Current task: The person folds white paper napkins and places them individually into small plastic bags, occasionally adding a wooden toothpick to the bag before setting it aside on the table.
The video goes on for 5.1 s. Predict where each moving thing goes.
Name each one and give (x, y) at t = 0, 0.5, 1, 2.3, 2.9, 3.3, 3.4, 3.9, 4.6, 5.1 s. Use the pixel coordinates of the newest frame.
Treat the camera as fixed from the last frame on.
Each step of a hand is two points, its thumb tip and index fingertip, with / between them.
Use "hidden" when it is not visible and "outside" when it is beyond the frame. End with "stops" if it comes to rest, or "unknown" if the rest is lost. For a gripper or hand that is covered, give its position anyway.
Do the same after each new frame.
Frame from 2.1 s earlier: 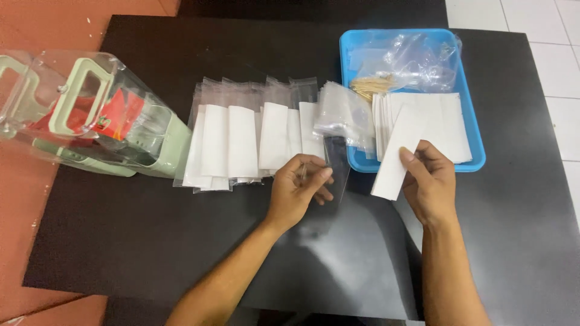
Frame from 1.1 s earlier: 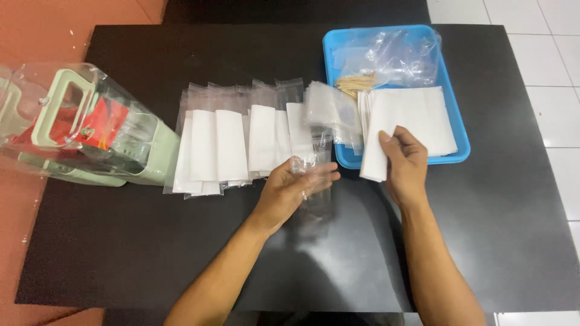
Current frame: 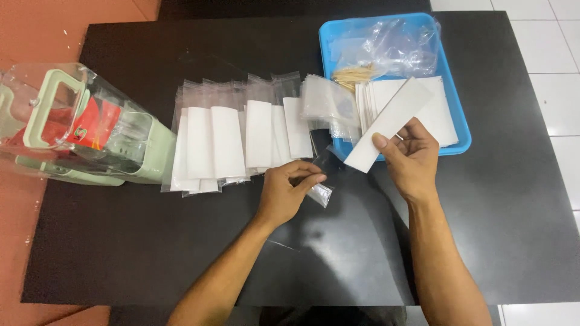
white paper napkin: (389, 125) (381, 128) (367, 139) (333, 175) (331, 182) (325, 188) (321, 192) (313, 212) (306, 217) (313, 196)
small clear plastic bag: (313, 193) (318, 195) (322, 202) (313, 202) (313, 202) (314, 199) (314, 200) (315, 210) (311, 213) (316, 194)
left hand: (323, 176)/(320, 172) (327, 181)/(328, 175) (332, 188)/(336, 176) (318, 170)/(321, 165) (318, 166)/(323, 169) (318, 165)/(323, 169) (318, 167)/(323, 171) (333, 179)/(336, 180) (333, 188)/(336, 184) (325, 184)/(314, 187)
right hand: (376, 137)/(386, 118) (366, 138)/(378, 120) (351, 150)/(363, 132) (340, 163)/(349, 141) (343, 157)/(349, 150) (336, 167)/(342, 157) (336, 180)/(343, 145) (332, 204)/(330, 186) (333, 211)/(327, 193) (390, 87)/(378, 84)

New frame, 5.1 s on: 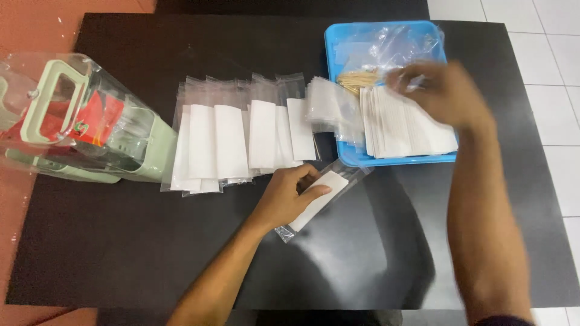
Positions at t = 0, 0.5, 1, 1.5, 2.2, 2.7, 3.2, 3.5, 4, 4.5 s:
white paper napkin: (316, 200) (318, 198) (317, 197) (317, 198) (316, 198) (315, 188) (320, 189) (316, 183) stops
small clear plastic bag: (320, 197) (321, 196) (320, 194) (319, 196) (320, 194) (318, 184) (322, 187) (318, 180) stops
wooden toothpick: hidden hidden hidden hidden hidden (379, 125) (344, 157) hidden hidden hidden
left hand: (329, 188)/(317, 191) (330, 183)/(322, 187) (329, 182)/(322, 184) (328, 184)/(322, 185) (329, 183)/(322, 184) (322, 173)/(316, 178) (324, 176)/(326, 165) (318, 170)/(321, 156) (318, 169)/(317, 172) (319, 171)/(318, 172)
right hand: (396, 93)/(385, 90) (373, 73)/(370, 73) (377, 62)/(375, 61) (372, 74)/(370, 78) (384, 71)/(394, 70) (393, 125)/(389, 118) (355, 150)/(356, 155) (360, 112)/(347, 108) (347, 38)/(342, 31) (346, 58)/(347, 56)

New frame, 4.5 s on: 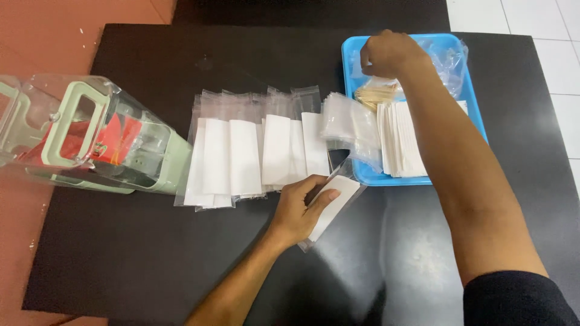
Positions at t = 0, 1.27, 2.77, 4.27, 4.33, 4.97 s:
white paper napkin: (332, 206) (325, 199) (315, 192) (273, 146) stops
small clear plastic bag: (333, 203) (327, 194) (317, 189) (271, 138) stops
left hand: (336, 192)/(334, 192) (328, 184)/(327, 183) (316, 179)/(316, 167) (292, 170)/(290, 169) (293, 170)/(292, 171) (305, 176)/(303, 178)

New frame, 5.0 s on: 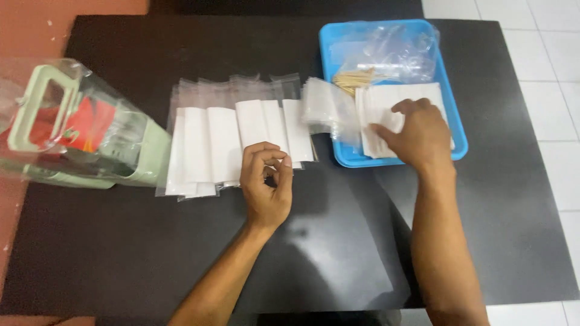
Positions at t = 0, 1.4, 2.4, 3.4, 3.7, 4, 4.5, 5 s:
white paper napkin: (408, 118) (441, 82) (309, 167) (313, 162) (315, 161) (312, 169) (337, 187) (334, 168)
left hand: (285, 158)/(284, 160) (311, 170)/(317, 167) (244, 157)/(289, 134) (301, 157)/(305, 142) (310, 157)/(309, 150) (305, 158)/(307, 154) (306, 167)/(305, 155) (293, 160)/(296, 158)
right hand: (376, 127)/(396, 112) (450, 92)/(449, 89) (338, 148)/(339, 132) (334, 161)/(325, 145) (335, 166)/(333, 121) (325, 166)/(321, 139) (346, 174)/(331, 149) (370, 151)/(358, 141)

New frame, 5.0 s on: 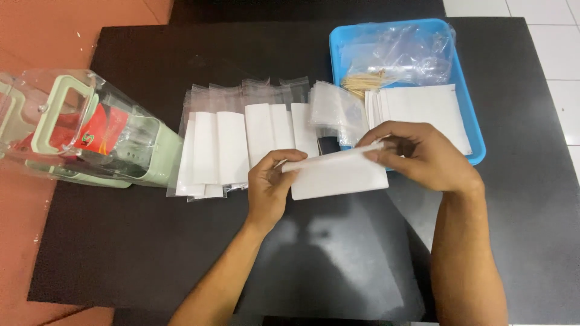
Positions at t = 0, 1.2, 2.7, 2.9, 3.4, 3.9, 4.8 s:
white paper napkin: (338, 172) (336, 194) (314, 170) (313, 169) (320, 176) (317, 166) (345, 147)
small clear plastic bag: hidden hidden (343, 107) (361, 96) (415, 80) (309, 220) (294, 154)
left hand: (295, 164)/(299, 161) (333, 191)/(332, 201) (319, 175)/(317, 177) (318, 174)/(318, 176) (313, 175)/(307, 148) (289, 154)/(316, 161) (300, 158)/(312, 158)
right hand: (373, 156)/(362, 145) (350, 175)/(347, 175) (360, 119)/(357, 114) (368, 110)/(370, 107) (412, 99)/(408, 99) (329, 221)/(318, 216) (348, 159)/(349, 136)

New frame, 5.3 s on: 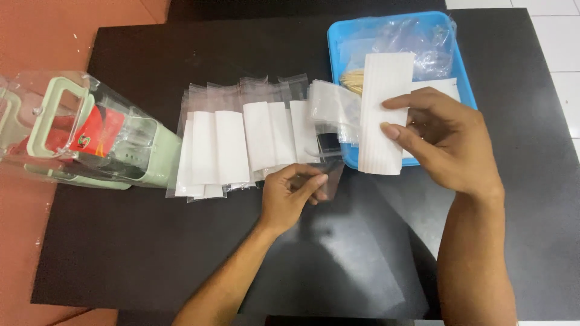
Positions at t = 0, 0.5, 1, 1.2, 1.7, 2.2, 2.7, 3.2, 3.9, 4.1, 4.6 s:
white paper napkin: (385, 113) (422, 89) (423, 88) (388, 102) (374, 107) (374, 110) (355, 120) (346, 118) (344, 150) (338, 167) (315, 207)
small clear plastic bag: (317, 186) (319, 201) (313, 196) (315, 190) (317, 192) (319, 197) (325, 204) (323, 205) (323, 199) stops
left hand: (323, 177)/(322, 175) (330, 188)/(316, 190) (325, 184)/(311, 184) (326, 183)/(304, 167) (326, 180)/(328, 176) (326, 179)/(329, 178) (333, 185)/(339, 185) (330, 185)/(337, 181) (329, 186)/(326, 175) (328, 183)/(325, 173) (326, 180)/(324, 171)
right hand: (389, 126)/(388, 109) (418, 101)/(415, 88) (413, 102)/(418, 84) (381, 121)/(384, 102) (365, 129)/(366, 113) (364, 131)/(365, 117) (352, 141)/(346, 126) (337, 149)/(337, 123) (354, 134)/(366, 85) (350, 142)/(348, 128) (332, 211)/(320, 179)

